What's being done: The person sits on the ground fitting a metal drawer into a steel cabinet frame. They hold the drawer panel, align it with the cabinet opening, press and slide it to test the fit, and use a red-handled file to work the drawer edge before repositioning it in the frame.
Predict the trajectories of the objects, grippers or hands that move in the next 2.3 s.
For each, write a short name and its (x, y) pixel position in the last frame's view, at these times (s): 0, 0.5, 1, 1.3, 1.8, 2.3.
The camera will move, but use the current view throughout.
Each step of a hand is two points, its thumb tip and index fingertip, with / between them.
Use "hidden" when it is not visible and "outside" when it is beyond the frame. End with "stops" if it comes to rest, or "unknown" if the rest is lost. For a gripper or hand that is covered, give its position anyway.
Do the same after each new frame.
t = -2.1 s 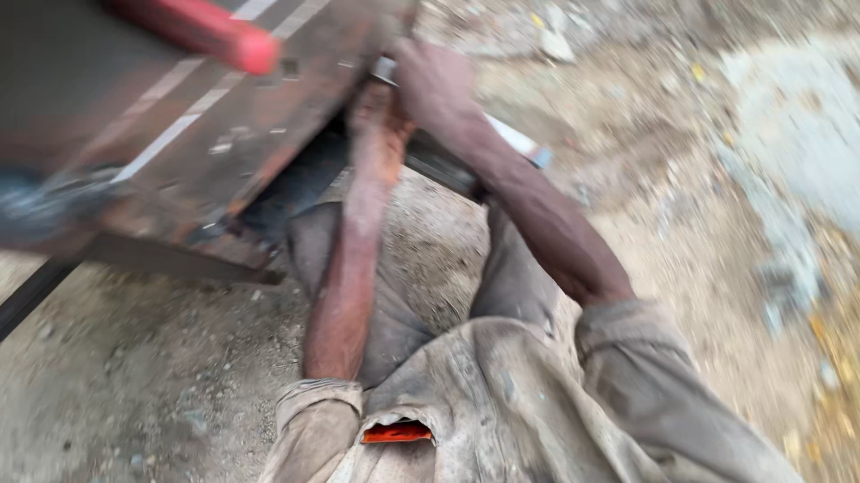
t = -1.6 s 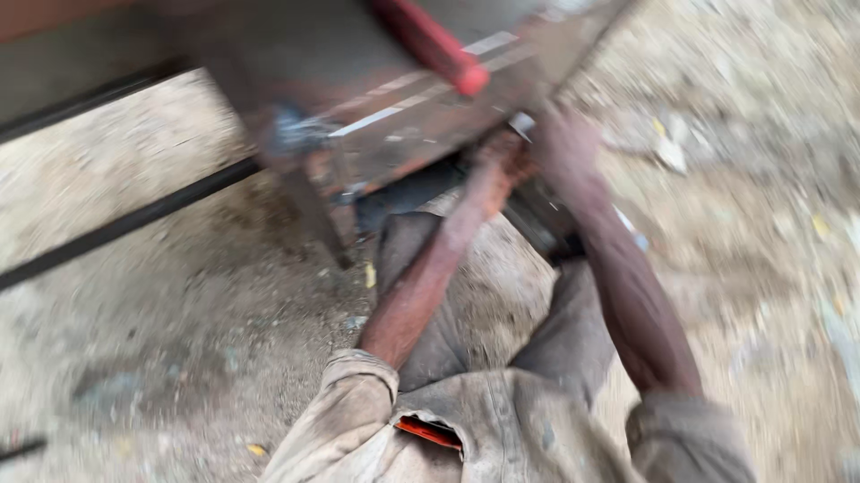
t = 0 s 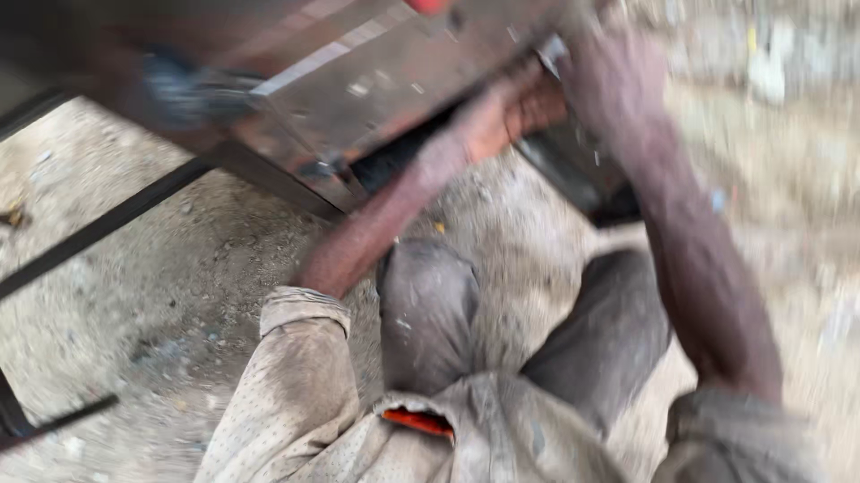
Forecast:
rectangular steel drawer panel: (591, 161) (615, 154) (615, 154) (615, 151) (613, 141) (614, 139)
left hand: (532, 66)/(558, 71) (528, 74)/(546, 62) (517, 68)/(538, 54) (520, 63)/(541, 54) (546, 46)/(559, 40) (554, 44)/(563, 38)
right hand: (564, 55)/(574, 41) (703, 72)/(683, 68) (776, 236)/(776, 242) (705, 223)/(722, 210) (693, 205)/(711, 200) (699, 204)/(714, 195)

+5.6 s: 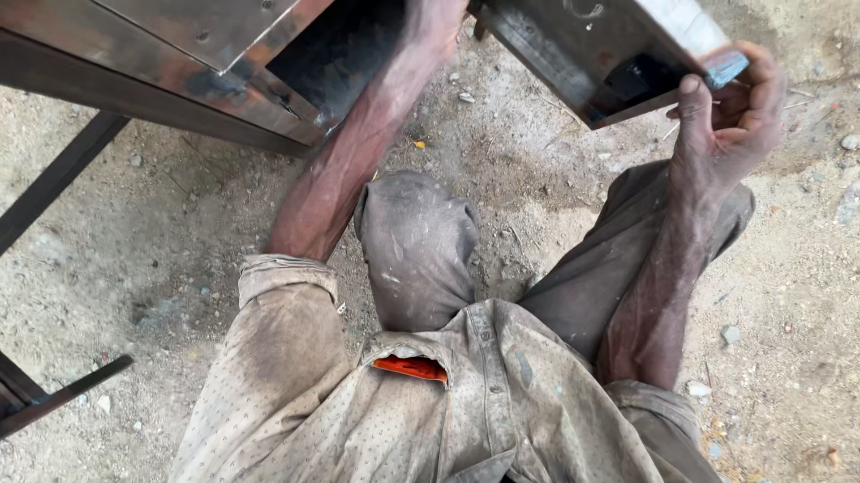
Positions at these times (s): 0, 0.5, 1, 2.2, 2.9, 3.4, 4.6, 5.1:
rectangular steel drawer panel: (602, 43) (581, 17) (560, 6) (601, 25) (597, 47) (596, 47) (600, 51) (609, 44)
right hand: (693, 74)/(735, 48) (663, 82)/(704, 58) (656, 78)/(707, 44) (681, 93)/(723, 69) (665, 123)/(700, 97) (665, 121)/(702, 95) (666, 117)/(700, 94) (674, 115)/(707, 94)

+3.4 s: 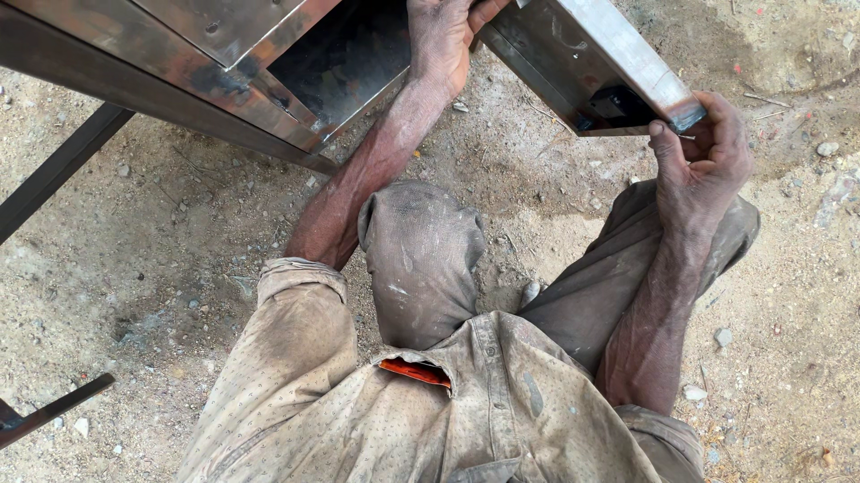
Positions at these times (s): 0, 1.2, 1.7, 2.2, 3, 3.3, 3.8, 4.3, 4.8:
rectangular steel drawer panel: (589, 56) (592, 60) (602, 53) (731, 69) (737, 127) (727, 120) (709, 122) (689, 132) (695, 133)
small silver screw: (687, 136) (685, 139) (692, 136) (838, 183) hidden hidden (706, 59) (694, 60) (682, 60)
right hand: (657, 127)/(691, 102) (658, 123)/(689, 101) (665, 121)/(695, 101) (795, 169)/(837, 150) outside (813, 97)/(819, 72) (749, 79)/(759, 58) (715, 88)/(732, 68) (697, 96)/(720, 78)

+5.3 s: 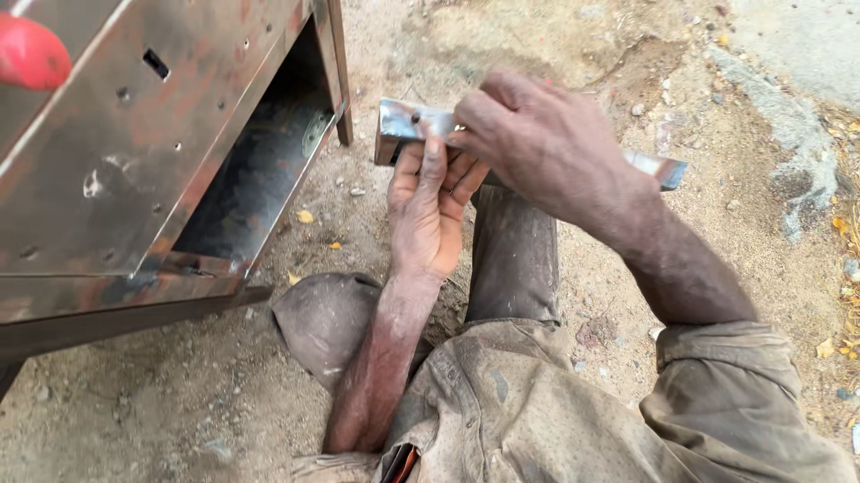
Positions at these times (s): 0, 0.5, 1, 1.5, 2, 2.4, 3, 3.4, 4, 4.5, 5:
small silver screw: hidden hidden hidden hidden (475, 123) hidden hidden hidden (470, 110) (466, 109) (463, 107)
left hand: (433, 150)/(441, 135) (424, 148)/(436, 138) (420, 146)/(432, 138) (428, 148)/(438, 140) (444, 149)/(459, 155) (441, 148)/(458, 156) (428, 145)/(447, 136) (431, 143)/(444, 133) (429, 138)/(450, 149) (430, 134)/(449, 141) (436, 133)/(452, 139)
right hand: (460, 144)/(483, 122) (466, 146)/(464, 125) (457, 145)/(462, 124) (456, 141)/(484, 113) (479, 150)/(502, 108) (476, 142)/(499, 112) unknown

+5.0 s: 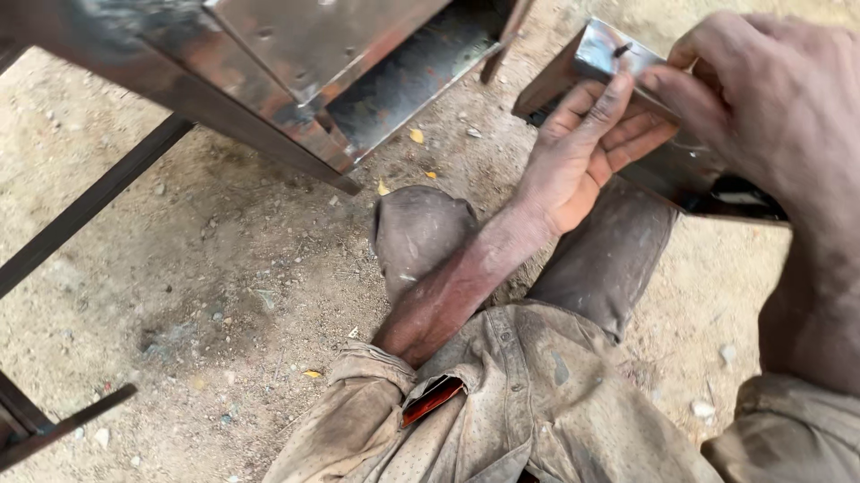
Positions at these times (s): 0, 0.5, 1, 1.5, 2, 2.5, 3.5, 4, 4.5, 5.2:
rectangular steel drawer panel: (679, 154) (669, 147) (668, 160) (634, 122) (689, 96) (762, 66) hidden hidden hidden hidden
red-handled screwdriver: outside outside outside outside outside outside outside hidden hidden (454, 60)
left hand: (610, 94)/(620, 108) (612, 86)/(623, 101) (629, 72)/(636, 75) (631, 58)/(635, 73) (683, 46)/(685, 14) (727, 14)/outside unknown
right hand: (658, 83)/(689, 65) (664, 78)/(677, 58) (680, 61)/(685, 50) (685, 46)/(703, 36) (716, 73)/(738, 55) (764, 97)/(793, 67) unknown

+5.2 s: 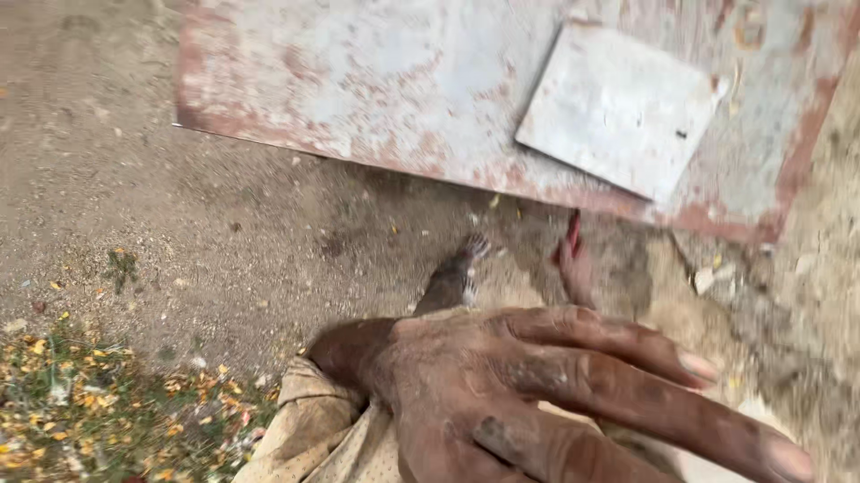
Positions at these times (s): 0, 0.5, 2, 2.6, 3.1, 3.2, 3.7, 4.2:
red-handled screwdriver: (572, 235) (459, 287) outside outside outside outside outside outside
left hand: (764, 456)/(792, 360) (338, 303)/(364, 265) outside outside outside outside outside outside
right hand: (560, 240)/(570, 246) (447, 291)/(458, 302) outside outside outside outside outside outside

